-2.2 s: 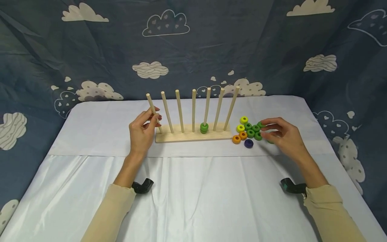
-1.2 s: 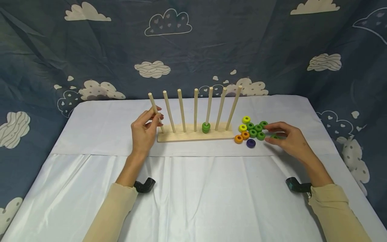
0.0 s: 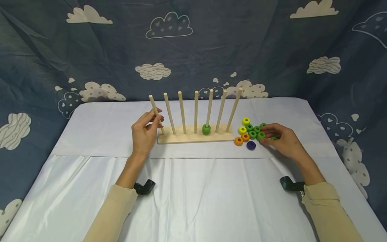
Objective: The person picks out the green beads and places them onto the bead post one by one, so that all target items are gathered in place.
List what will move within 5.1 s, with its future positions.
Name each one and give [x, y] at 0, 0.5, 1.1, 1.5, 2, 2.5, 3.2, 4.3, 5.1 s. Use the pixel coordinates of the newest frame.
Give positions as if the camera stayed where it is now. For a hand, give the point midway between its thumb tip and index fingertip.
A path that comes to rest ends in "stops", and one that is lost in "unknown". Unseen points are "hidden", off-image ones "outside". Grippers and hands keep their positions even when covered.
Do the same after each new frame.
green bead: [261, 136] [262, 128] [259, 122] [258, 117] [253, 113] [248, 111] [241, 108] [228, 106] [221, 100]
right hand: [266, 134] [266, 126] [262, 121] [261, 116] [257, 112] [254, 110] [248, 109] [236, 107] [228, 101]

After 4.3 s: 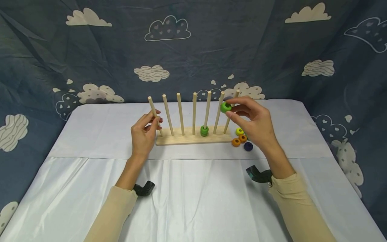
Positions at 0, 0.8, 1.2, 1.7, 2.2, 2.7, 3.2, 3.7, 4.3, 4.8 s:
green bead: [226, 107] [218, 101] [215, 97] [214, 92] [211, 91] [210, 95] [205, 126] stops
right hand: [233, 109] [226, 103] [222, 98] [220, 94] [217, 93] [214, 97] [216, 97] [230, 98] [243, 104] [250, 108]

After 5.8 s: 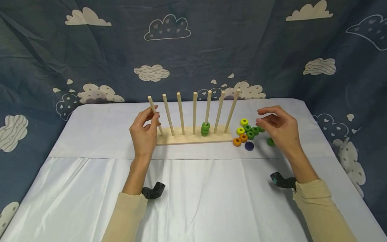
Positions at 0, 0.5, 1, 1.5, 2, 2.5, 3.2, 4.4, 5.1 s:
green bead: [271, 142] [271, 142] [271, 142] [271, 142] [271, 142] [271, 141] [266, 131] [255, 119] [248, 115]
right hand: [262, 116] [265, 123] [269, 128] [268, 136] [270, 141] [270, 141] [268, 131] [257, 119] [251, 115]

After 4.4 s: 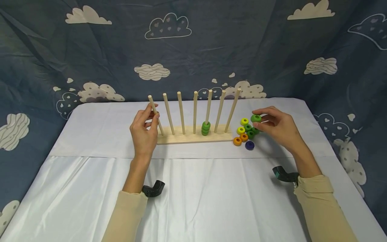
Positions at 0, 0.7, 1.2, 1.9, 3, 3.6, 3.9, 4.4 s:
green bead: [256, 119] [249, 114] [243, 112] [235, 109] [227, 105] [222, 102] [221, 98] [220, 93]
right hand: [258, 118] [252, 114] [247, 112] [240, 109] [232, 107] [228, 104] [228, 101] [227, 95]

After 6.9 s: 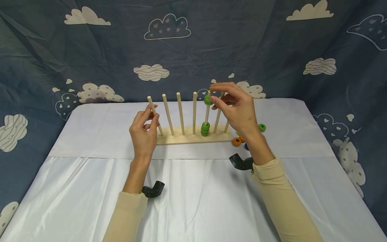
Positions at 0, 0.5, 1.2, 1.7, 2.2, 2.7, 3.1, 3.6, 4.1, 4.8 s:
green bead: [209, 100] [206, 122] stops
right hand: [216, 95] [220, 95] [236, 97] [243, 98] [250, 102] [256, 105] [259, 107] [263, 112] [264, 117] [264, 124]

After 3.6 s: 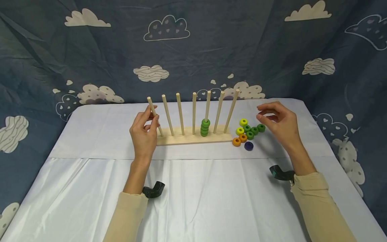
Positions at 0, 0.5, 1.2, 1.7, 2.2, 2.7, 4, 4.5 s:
right hand: [262, 112] [263, 117] [264, 124] [264, 126] [264, 129] [263, 130] [264, 124] [264, 121]

